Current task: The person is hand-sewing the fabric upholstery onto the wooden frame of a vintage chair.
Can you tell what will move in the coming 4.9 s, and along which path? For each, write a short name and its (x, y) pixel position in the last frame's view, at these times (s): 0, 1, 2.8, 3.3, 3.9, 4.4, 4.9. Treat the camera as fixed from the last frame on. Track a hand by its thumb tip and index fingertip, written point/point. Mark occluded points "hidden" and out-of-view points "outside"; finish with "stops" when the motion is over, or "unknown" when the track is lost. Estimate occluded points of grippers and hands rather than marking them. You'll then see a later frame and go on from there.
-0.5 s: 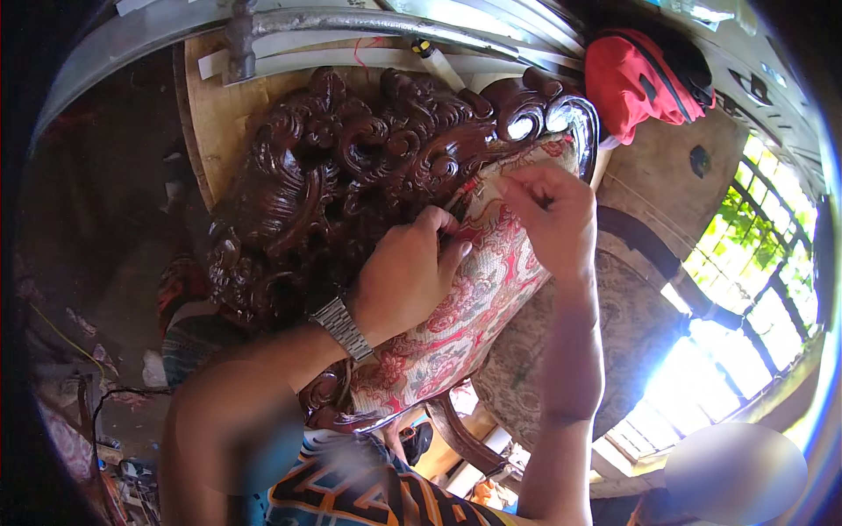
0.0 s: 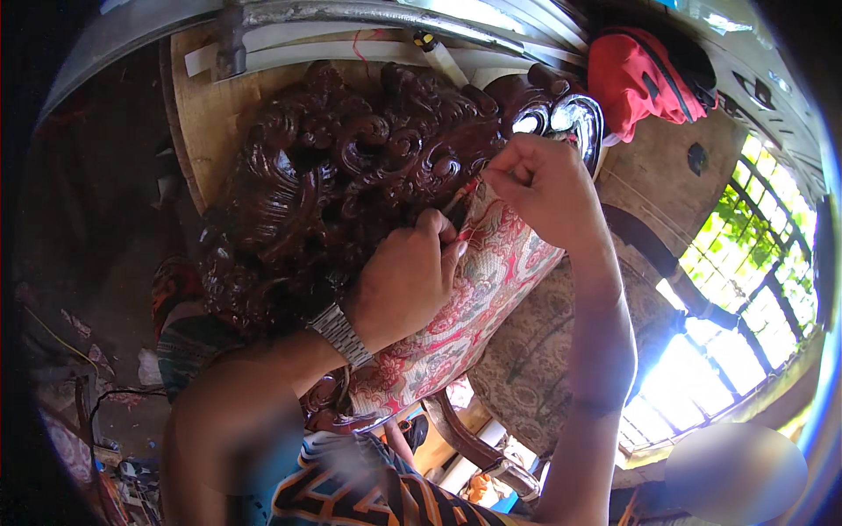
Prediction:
right hand: (496, 178)/(501, 172) (488, 179)/(495, 177) (475, 216)/(486, 199) (482, 219)/(485, 211) (388, 425)/(397, 419) (373, 457)/(391, 452) (412, 417)/(441, 414)

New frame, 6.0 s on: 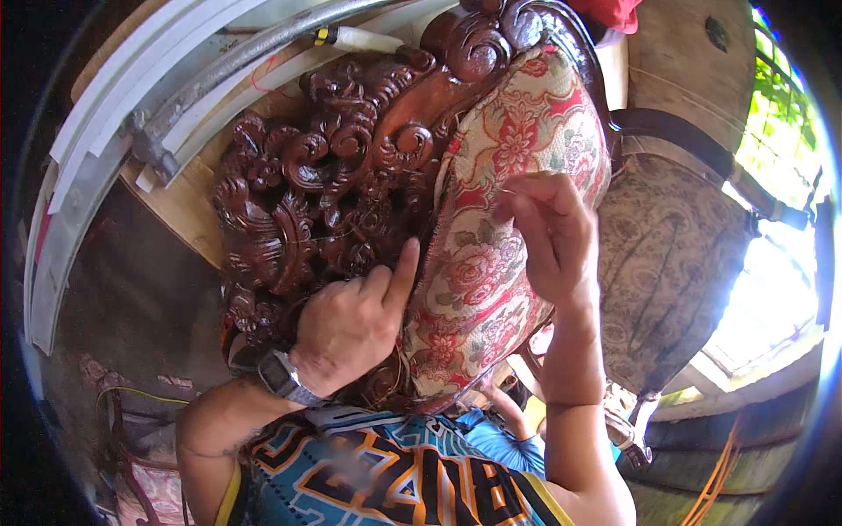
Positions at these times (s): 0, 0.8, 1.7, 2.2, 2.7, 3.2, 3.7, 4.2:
curved sewing needle: (504, 192) (454, 149) (448, 149) (449, 151) (443, 154) (441, 147) hidden hidden
long tan sewing thread: hidden hidden hidden hidden hidden hidden (436, 319) (315, 397)
left hand: (381, 303)/(410, 243) (416, 301)/(436, 229) (413, 297)/(433, 226) (412, 298)/(433, 224) (409, 294)/(425, 223) (414, 290)/(428, 224) (432, 425)/(438, 378) (344, 518)/(313, 500)
right hand: (517, 198)/(515, 194) (477, 153)/(484, 152) (471, 142)/(482, 146) (467, 145)/(463, 141) (466, 171)/(457, 150) (459, 148)/(466, 141) (447, 134)/(457, 131) (468, 218)/(459, 204)

